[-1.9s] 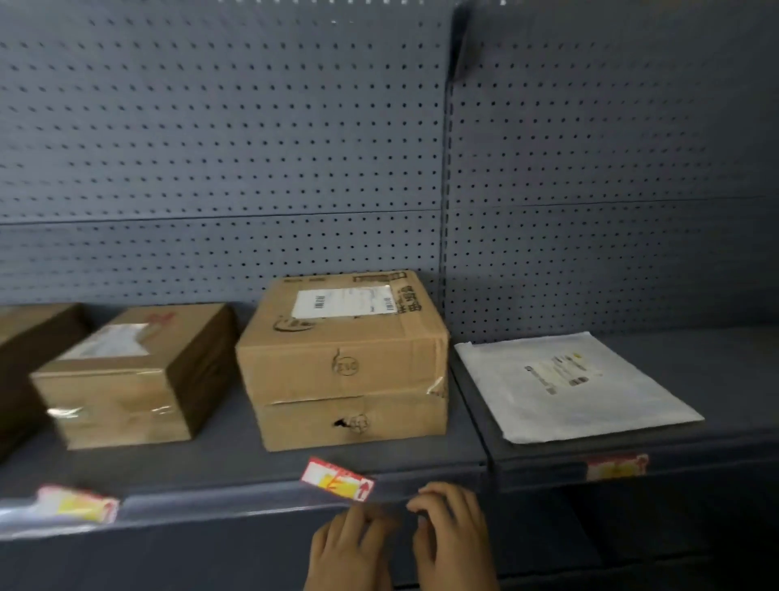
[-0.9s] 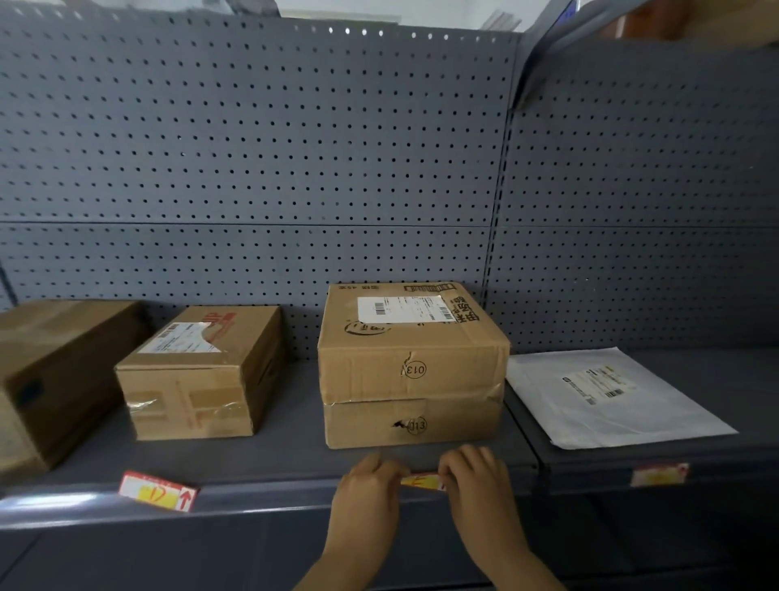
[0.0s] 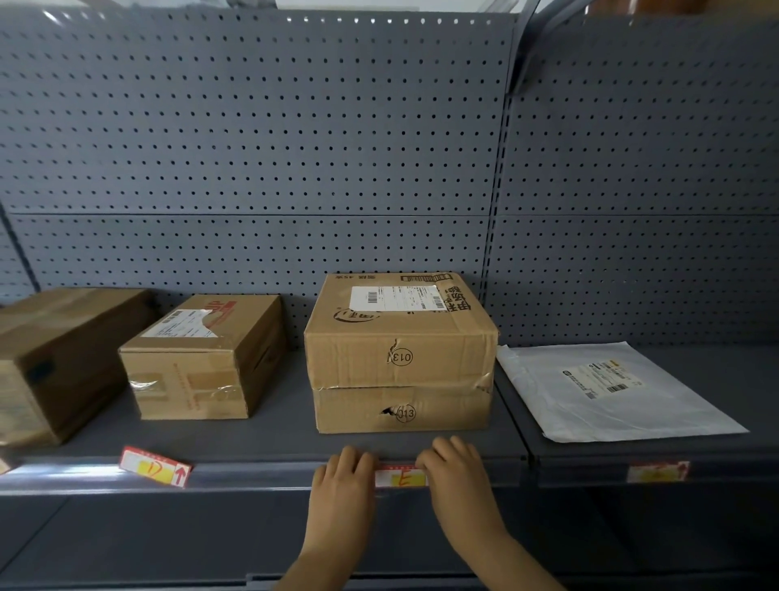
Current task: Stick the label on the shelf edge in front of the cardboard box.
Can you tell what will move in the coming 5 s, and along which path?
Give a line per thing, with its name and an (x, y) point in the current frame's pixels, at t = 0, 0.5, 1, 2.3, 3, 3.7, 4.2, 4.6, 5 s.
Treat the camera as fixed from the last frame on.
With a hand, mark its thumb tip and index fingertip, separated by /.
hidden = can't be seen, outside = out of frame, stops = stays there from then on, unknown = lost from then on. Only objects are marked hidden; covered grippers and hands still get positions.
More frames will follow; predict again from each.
red and yellow label marked E: (402, 476) (399, 476) (398, 476) (366, 473) (366, 473) (366, 473) (366, 473) hidden hidden
red and yellow label marked D: (155, 467) (155, 467) (155, 467) (154, 466) (160, 468) (161, 482) (169, 481) stops
left hand: (375, 512)/(380, 483) (371, 507)/(375, 484) (372, 490)/(375, 479) (120, 454)/(137, 433) (128, 452)/(136, 453) (111, 516)/(117, 491) (3, 503)/(17, 495) outside outside
right hand: (431, 504)/(421, 488) (415, 496)/(410, 476) (416, 494)/(408, 477) (159, 487)/(154, 471) (165, 459)/(158, 460) (163, 488)/(154, 482) (87, 535)/(82, 541) outside outside

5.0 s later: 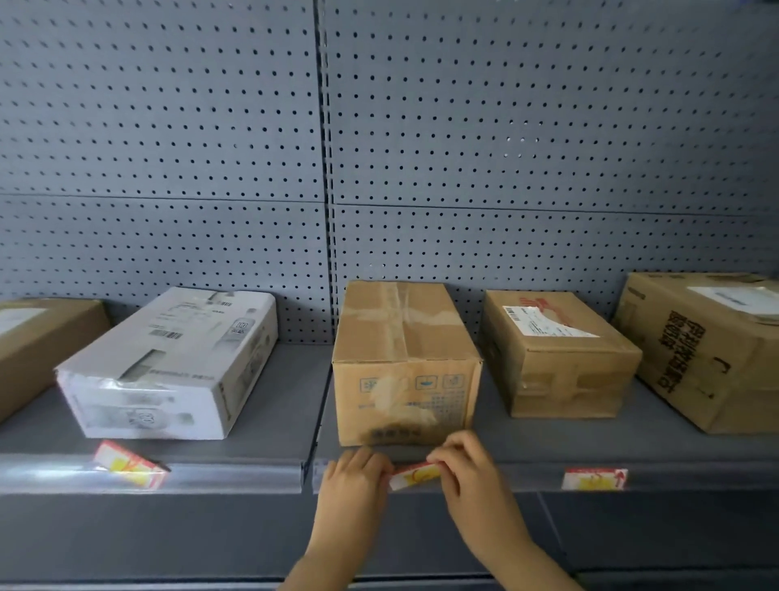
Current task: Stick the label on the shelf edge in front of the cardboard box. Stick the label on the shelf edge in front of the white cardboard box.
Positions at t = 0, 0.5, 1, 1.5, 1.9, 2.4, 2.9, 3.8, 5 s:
red and yellow label marked C: (415, 475) (404, 483) stops
red and yellow label marked B: (130, 465) (130, 465) (130, 465) (130, 465) (130, 465) (133, 468) (136, 476) stops
left hand: (387, 481)/(388, 488) (349, 534)/(371, 500) (346, 530)/(370, 493) (357, 536)/(360, 497) (232, 542)/(246, 516) (78, 448)/(99, 436) (94, 477)/(87, 473) (94, 502)/(102, 482) (7, 507)/(36, 468)
right hand: (435, 465)/(429, 465) (429, 498)/(416, 481) (424, 509)/(417, 489) (436, 583)/(432, 487) (322, 575)/(298, 559) (148, 478)/(148, 471) (156, 496)/(131, 482) (155, 489)/(141, 480) outside/(52, 582)

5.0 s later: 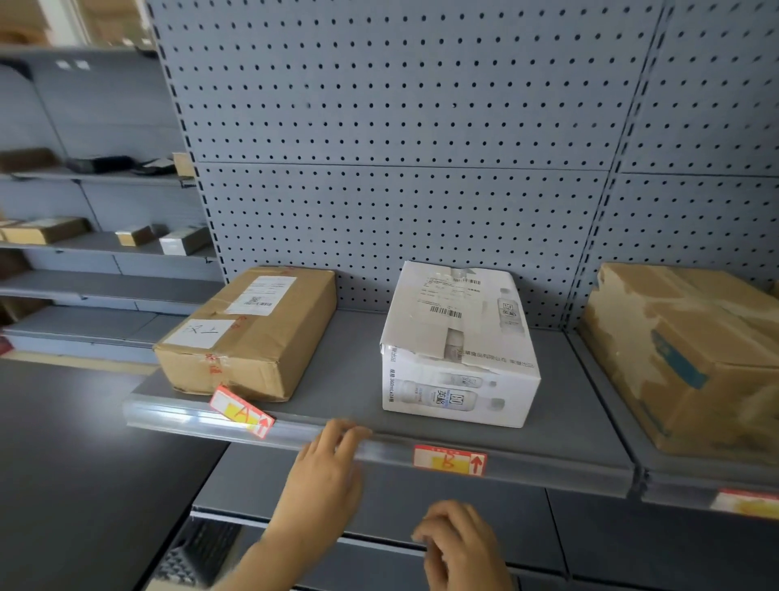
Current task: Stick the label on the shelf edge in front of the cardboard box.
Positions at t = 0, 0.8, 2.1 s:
red and yellow label marked A: (241, 412) (227, 426) (225, 429)
left hand: (355, 471)/(371, 437) (185, 437)/(196, 417) (181, 446)/(188, 427)
right hand: (423, 574)/(413, 551) (237, 421)/(237, 429) (249, 458)/(225, 428)

